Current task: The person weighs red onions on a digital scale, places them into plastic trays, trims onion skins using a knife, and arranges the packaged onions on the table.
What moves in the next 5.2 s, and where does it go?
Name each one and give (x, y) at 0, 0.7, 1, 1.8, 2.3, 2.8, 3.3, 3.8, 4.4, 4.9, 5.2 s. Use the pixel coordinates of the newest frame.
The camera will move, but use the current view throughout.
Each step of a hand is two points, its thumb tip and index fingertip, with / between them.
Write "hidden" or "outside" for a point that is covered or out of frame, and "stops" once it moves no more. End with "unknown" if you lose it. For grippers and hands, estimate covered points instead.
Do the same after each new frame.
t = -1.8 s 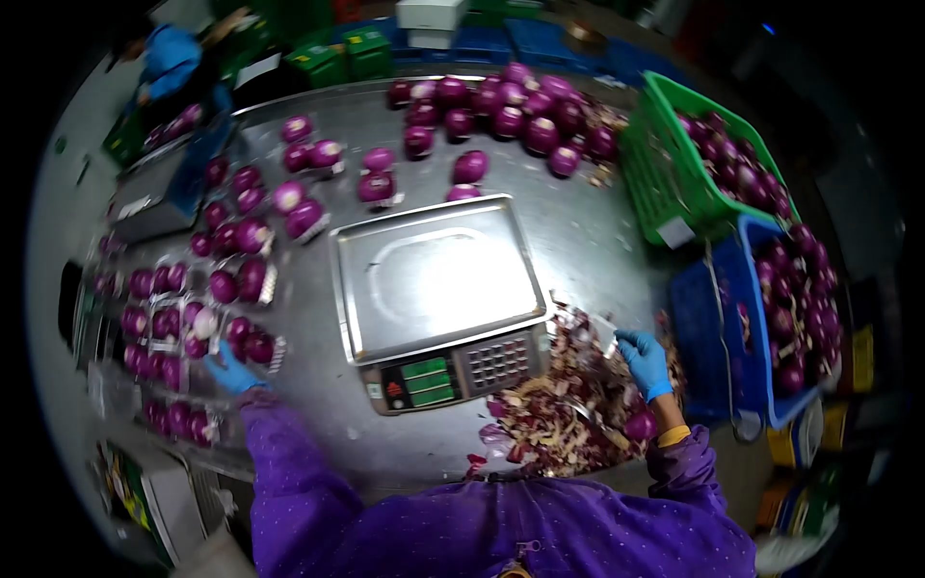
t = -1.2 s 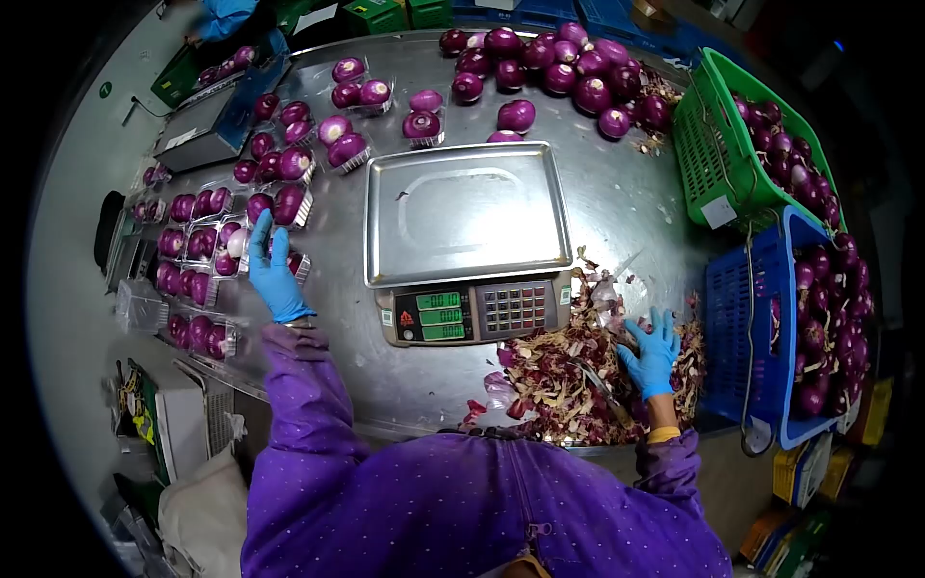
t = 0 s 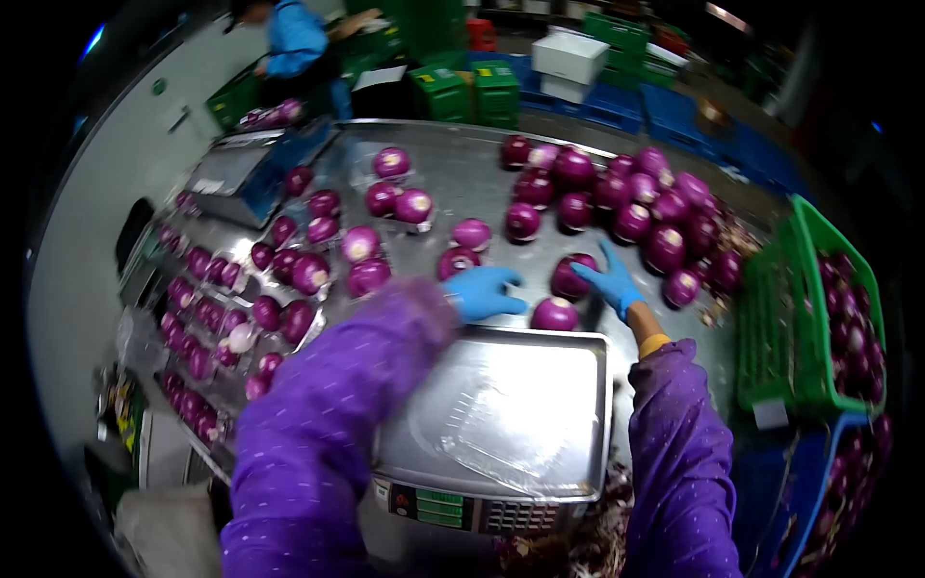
large dark red onion: (574, 276) (659, 352) (535, 452) (544, 448) (544, 448) (327, 497) (274, 453) stops
light purple onion: (554, 315) (549, 256) (468, 412) (489, 426) (489, 426) (279, 482) (247, 442) stops
clear plastic tray: (513, 436) (513, 436) (513, 436) (513, 436) (513, 436) (307, 497) (264, 452) stops
left hand: (526, 309)/(516, 284) (547, 290)/(552, 233) (454, 446)/(499, 370) (316, 469)/(304, 401) (474, 440)/(471, 370) (288, 497)/(268, 445) (253, 448)/(234, 419) (240, 502)/(224, 484) (143, 485)/(129, 472) (127, 345)/(120, 336) (131, 343)/(134, 338)
right hand: (573, 268)/(600, 242) (645, 383)/(678, 302) (515, 481)/(546, 410) (632, 549)/(651, 519) (569, 485)/(607, 435) (316, 549)/(344, 480) (269, 477)/(281, 434) (370, 577)/(369, 565) outside (253, 523)/(259, 516) (234, 501)/(244, 493)

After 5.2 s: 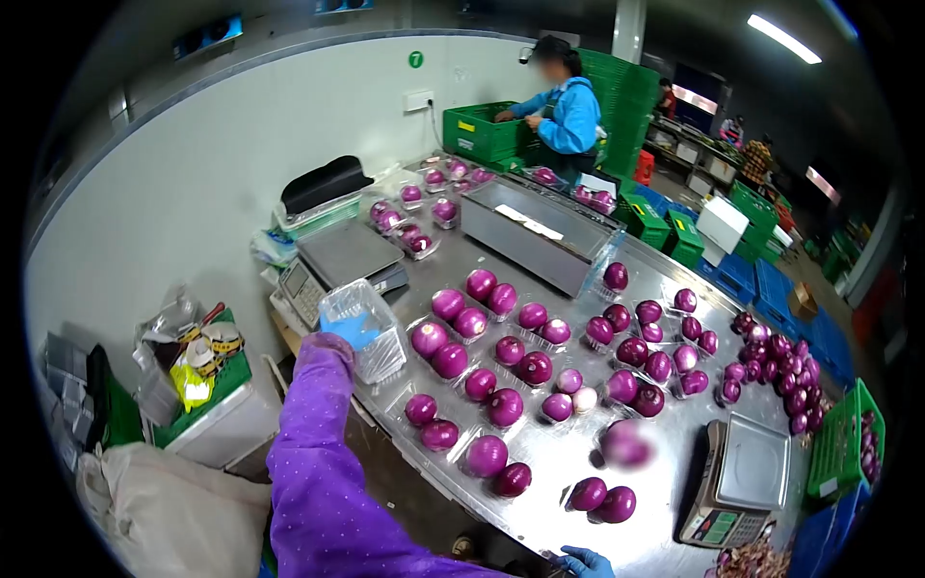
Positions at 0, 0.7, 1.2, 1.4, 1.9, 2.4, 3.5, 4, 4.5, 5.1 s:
stack of clear plastic trays: (366, 329) (366, 333) (352, 347) (353, 349) (360, 351) (366, 334) (369, 337) (391, 367) (371, 349) (391, 361)
clear plastic bag: (361, 324) (363, 327) (349, 341) (348, 343) (349, 337) (353, 325) (359, 330) (385, 356) (361, 341) (382, 359)
left hand: (378, 335)/(368, 326) (350, 314)/(346, 314) (338, 319)/(335, 329) (338, 318)/(336, 329) (354, 307)/(350, 317) (362, 309)/(360, 319) (341, 339)/(328, 342) (318, 339)/(298, 305) (346, 309)/(345, 309) (341, 335)/(341, 336)
right hand: (567, 558)/(563, 549) (547, 554)/(547, 545) (544, 529)/(539, 515) (498, 480)/(494, 462) (357, 340)/(372, 300) (375, 317)/(384, 307) (406, 311)/(402, 302) (400, 297)/(392, 297) (357, 325)/(348, 306) (401, 325)/(405, 308)

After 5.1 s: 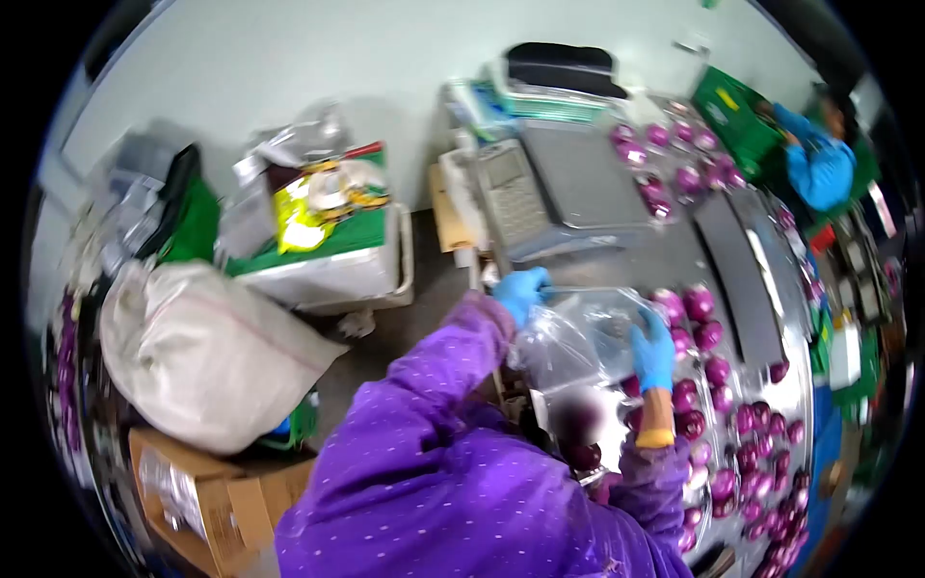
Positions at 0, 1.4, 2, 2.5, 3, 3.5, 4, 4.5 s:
stack of clear plastic trays: (581, 340) (560, 378) (547, 380) (567, 382) (551, 379) (559, 383) (579, 390) (570, 296)
clear plastic bag: (575, 335) (553, 377) (542, 384) (559, 387) (542, 381) (530, 390) (544, 400) (575, 265)
left hand: (551, 288)/(546, 284) (551, 311)/(560, 310) (536, 309)/(547, 308) (556, 321)/(560, 315) (533, 314)/(542, 312) (513, 329)/(522, 327) (502, 389)/(503, 387) (532, 364)/(534, 348)
right hand: (631, 328)/(642, 306) (606, 372)/(611, 338) (578, 374)/(572, 341) (622, 404)/(630, 351) (622, 393)/(620, 353) (611, 372)/(613, 353) (623, 389)/(625, 375) (617, 332)/(602, 330)

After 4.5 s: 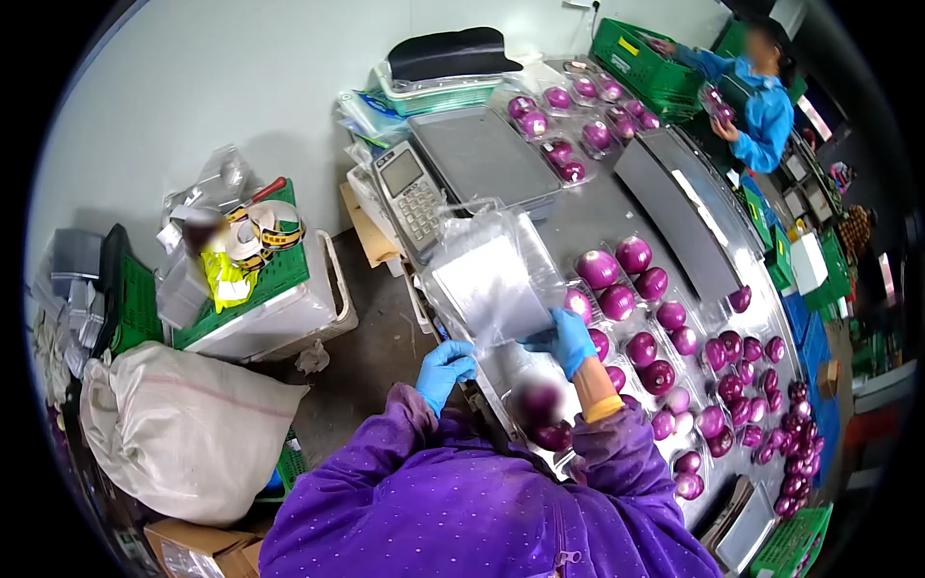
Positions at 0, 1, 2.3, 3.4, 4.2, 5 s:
stack of clear plastic trays: (491, 285) (488, 278) (379, 391) (348, 459) (341, 447) (289, 376)
clear plastic bag: (488, 253) (404, 267) (367, 388) (331, 459) (326, 441) (285, 370)
clear plastic tray: hidden hidden (332, 291) (332, 291) (390, 319) (343, 263)
left hand: (471, 362)/(469, 345) (305, 258)/(308, 249) (350, 389)/(358, 375) (309, 457)/(320, 460) (338, 429)/(347, 433) (308, 346)/(323, 346)
right hand: (548, 309)/(534, 310) (562, 320)/(544, 321) (389, 395)/(388, 360) (417, 392)/(434, 379) (425, 377)/(431, 362) (435, 353)/(437, 342)

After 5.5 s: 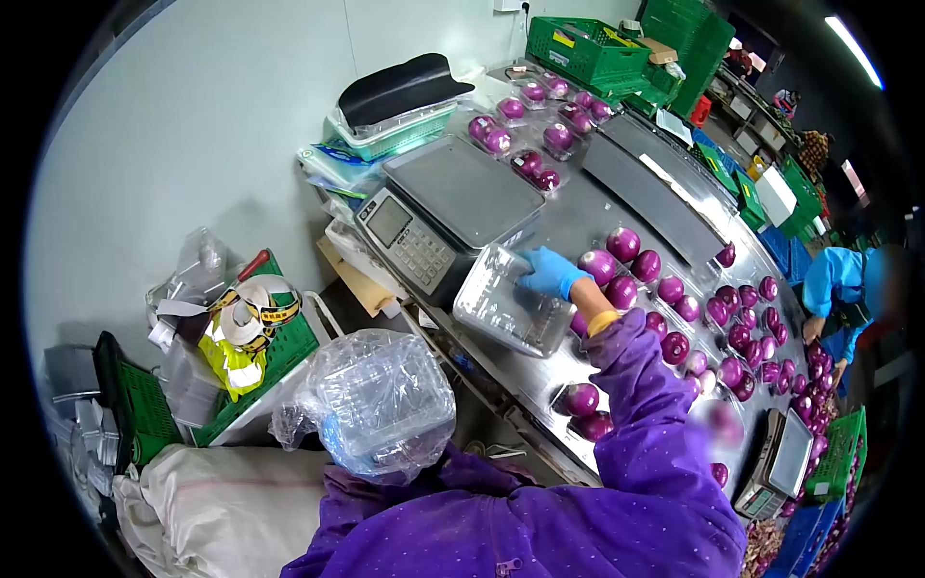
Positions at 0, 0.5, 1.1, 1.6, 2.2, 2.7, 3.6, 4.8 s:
stack of clear plastic trays: (383, 402) (420, 296) (502, 285) (492, 296) (462, 355) (463, 367) (444, 259) (528, 300)
clear plastic bag: (369, 402) (399, 295) (467, 288) (479, 292) (460, 349) (456, 350) (662, 339) (550, 406)
left hand: (346, 393)/(362, 384) (371, 282)/(387, 280) (395, 247)/(406, 241) (448, 289)/(470, 264) (470, 333)/(493, 291) (449, 334)/(465, 293) (435, 260)/(438, 199) (484, 288)/(514, 293)
right hand: (522, 282)/(519, 269) (550, 280)/(566, 263) (557, 306)/(563, 276) (550, 297)/(551, 252) (467, 335)/(500, 295) (483, 325)/(496, 307) (696, 365)/(701, 351) (554, 315)/(562, 321)

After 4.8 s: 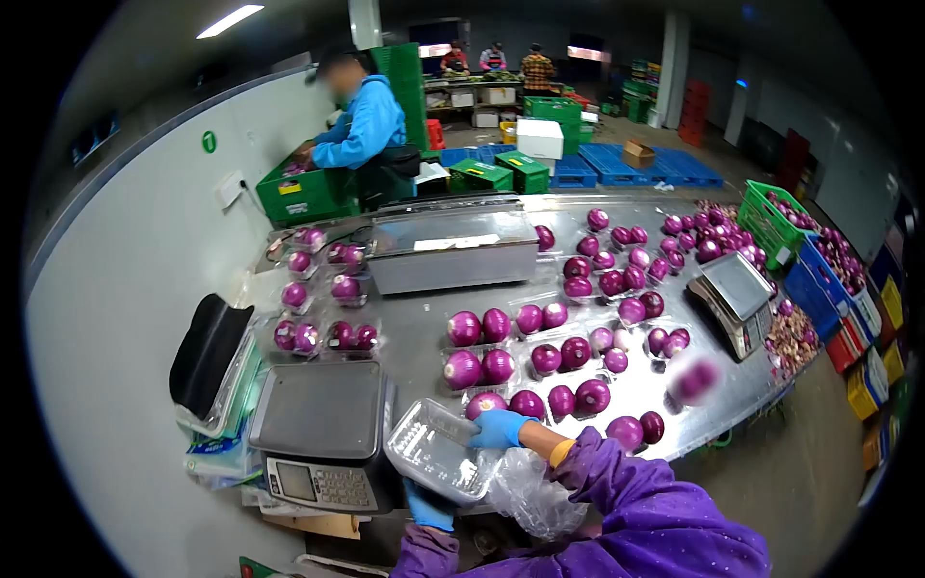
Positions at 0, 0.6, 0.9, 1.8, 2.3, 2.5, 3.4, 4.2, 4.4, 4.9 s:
stack of clear plastic trays: (441, 451) (600, 442) (739, 413) (728, 377) (764, 353) (792, 326) (773, 341) (753, 353) stops
clear plastic bag: (535, 494) (695, 491) (778, 460) (803, 363) (792, 433) (805, 391) hidden hidden hidden hidden
left hand: (404, 474)/(427, 454) (590, 426)/(612, 411) (737, 372)/(749, 377) (744, 350)/(742, 349) (793, 289)/(782, 284) (804, 313)/(798, 307) (798, 339)/(795, 324) (784, 362)/(781, 358) (782, 367)/(780, 359) (792, 343)/(791, 336)
right hand: (468, 444)/(478, 437) (682, 438)/(667, 424) (780, 406)/(772, 408) (805, 336)/(797, 337) (810, 439)/(806, 440) (812, 381)/(808, 380) (805, 399)/(802, 403) (800, 347)/(796, 337) (805, 341)/(801, 333) (806, 352)/(796, 349)

